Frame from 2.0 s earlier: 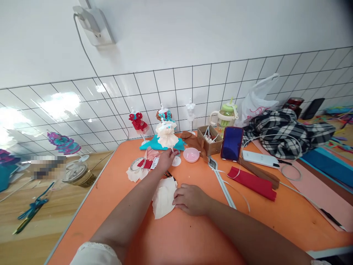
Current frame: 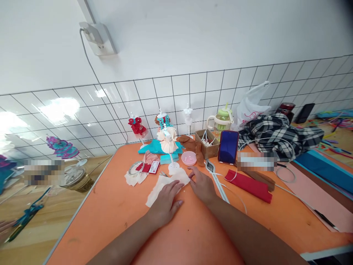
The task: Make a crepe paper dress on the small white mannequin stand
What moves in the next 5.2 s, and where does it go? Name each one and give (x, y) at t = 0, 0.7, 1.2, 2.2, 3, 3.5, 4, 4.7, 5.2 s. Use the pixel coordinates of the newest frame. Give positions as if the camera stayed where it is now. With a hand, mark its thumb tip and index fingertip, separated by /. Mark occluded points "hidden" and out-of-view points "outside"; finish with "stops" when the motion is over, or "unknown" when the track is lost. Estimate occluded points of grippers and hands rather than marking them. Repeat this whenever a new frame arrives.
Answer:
large cream crepe paper sheet: (161, 191) (135, 190) stops
gathered cream crepe paper bow: (182, 175) (169, 181) (164, 190) (165, 186) (163, 190) (167, 189) (167, 192) (168, 189) (170, 186)
left hand: (181, 203)/(183, 190) (169, 185)/(175, 184) (167, 194)/(172, 197) (162, 191)/(161, 181) (162, 188)/(168, 187) (166, 191)/(170, 189) (168, 193)/(173, 199) (170, 196)/(168, 192) (169, 196)/(168, 189)
right hand: (192, 179)/(189, 170) (184, 188)/(181, 188) (163, 188)/(165, 187) (167, 190)/(169, 190) (169, 191)/(169, 188) (169, 189)/(170, 189) (168, 188)/(171, 189) (166, 191)/(168, 188) (168, 185)/(170, 183)

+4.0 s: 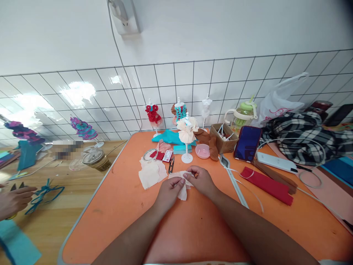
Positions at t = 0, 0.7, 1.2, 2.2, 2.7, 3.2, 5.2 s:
gathered cream crepe paper bow: (183, 180) (184, 177) (186, 174) (186, 174) (186, 175) (179, 179) (198, 143)
left hand: (185, 180)/(188, 186) (187, 183)/(184, 180) (186, 183)/(183, 176) (184, 180)/(183, 183) (181, 177)/(182, 181) (181, 176)/(181, 175) unknown
right hand: (185, 175)/(186, 177) (183, 178)/(183, 175) (186, 173)/(186, 171) (186, 173)/(186, 173) (186, 182)/(185, 172) (182, 181)/(181, 174) (198, 149)/(199, 147)

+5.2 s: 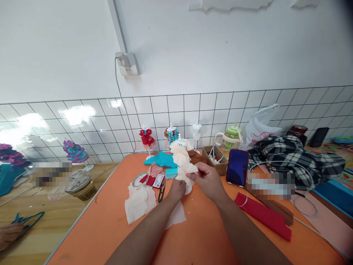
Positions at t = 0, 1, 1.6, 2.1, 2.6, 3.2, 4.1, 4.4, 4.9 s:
small white mannequin with cream dress: hidden (196, 161) (200, 160) (200, 160) (205, 163) (204, 163) (200, 162) (203, 163) (202, 164)
gathered cream crepe paper bow: (186, 170) (200, 168) (202, 163) (202, 162) (206, 167) (203, 160) (202, 160) (204, 161) (204, 164)
right hand: (186, 176)/(187, 174) (204, 171)/(202, 167) (205, 164)/(206, 163) (206, 163)/(214, 152) (207, 167)/(210, 151) (211, 165)/(208, 162) (206, 167)/(211, 172) (212, 166)/(209, 161) (216, 163)/(222, 155)

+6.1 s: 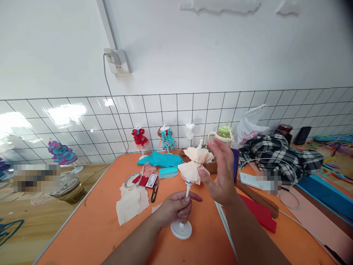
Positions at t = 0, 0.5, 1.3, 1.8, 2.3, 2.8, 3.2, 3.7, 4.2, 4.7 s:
small white mannequin with cream dress: (195, 166) (200, 171) (193, 164) (192, 164) (169, 162) (165, 159) stops
large cream crepe paper sheet: (132, 205) (132, 205) (132, 205) (132, 205) (132, 205) (132, 205) (131, 210) (157, 224) (160, 218) (156, 211)
small cream crepe paper rectangle: (156, 210) (156, 210) (156, 210) (156, 210) (156, 210) (163, 216) (176, 200) (179, 197) stops
left hand: (190, 198)/(199, 200) (192, 203)/(201, 207) (189, 192)/(194, 192) (186, 189)/(189, 186) (171, 177)/(173, 179) (165, 181)/(164, 173) (127, 212)/(129, 208) (144, 216)/(155, 209) (140, 212)/(141, 209) (148, 191)/(152, 188)
right hand: (202, 169)/(207, 147) (209, 165)/(206, 156) (210, 160)/(210, 150) (210, 158)/(213, 147) (201, 163)/(199, 156) (175, 237)/(171, 230) (182, 213)/(180, 206) (165, 216)/(167, 202) (177, 214)/(175, 204) (174, 210)/(175, 197)

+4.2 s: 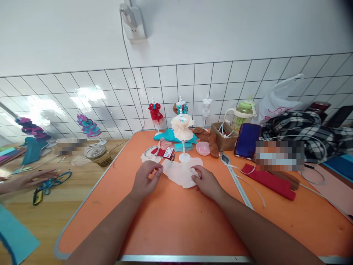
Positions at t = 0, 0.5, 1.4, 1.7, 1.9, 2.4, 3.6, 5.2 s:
large cream crepe paper sheet: (181, 174) (176, 169) (173, 179) (173, 181) (177, 184) (185, 195) stops
left hand: (161, 170)/(161, 169) (167, 155)/(169, 154) (168, 164)/(170, 159) (168, 165)/(160, 154) (170, 167)/(167, 159) (180, 200)/(182, 179) (158, 162)/(159, 155) (162, 168)/(162, 163)
right hand: (193, 176)/(191, 169) (191, 171)/(191, 163) (185, 181)/(189, 163) (188, 186)/(184, 172) (192, 186)/(188, 177) (203, 171)/(203, 171) (164, 160)/(165, 162) (167, 152)/(167, 149)

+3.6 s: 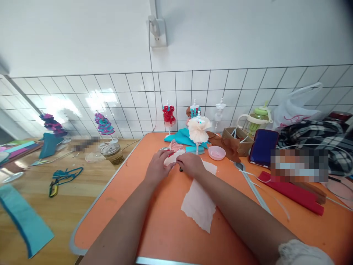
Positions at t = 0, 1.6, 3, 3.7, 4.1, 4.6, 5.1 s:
long thin white strip: (277, 199) (277, 199) hidden hidden (210, 181) (229, 178) (245, 176)
left hand: (174, 162)/(174, 155) (175, 169)/(175, 164) (207, 184)/(209, 179) (207, 183)/(206, 187) (204, 183)/(203, 187) (194, 167)/(194, 170) (206, 177)/(204, 167)
right hand: (179, 161)/(179, 163) (181, 153)/(180, 150) unknown

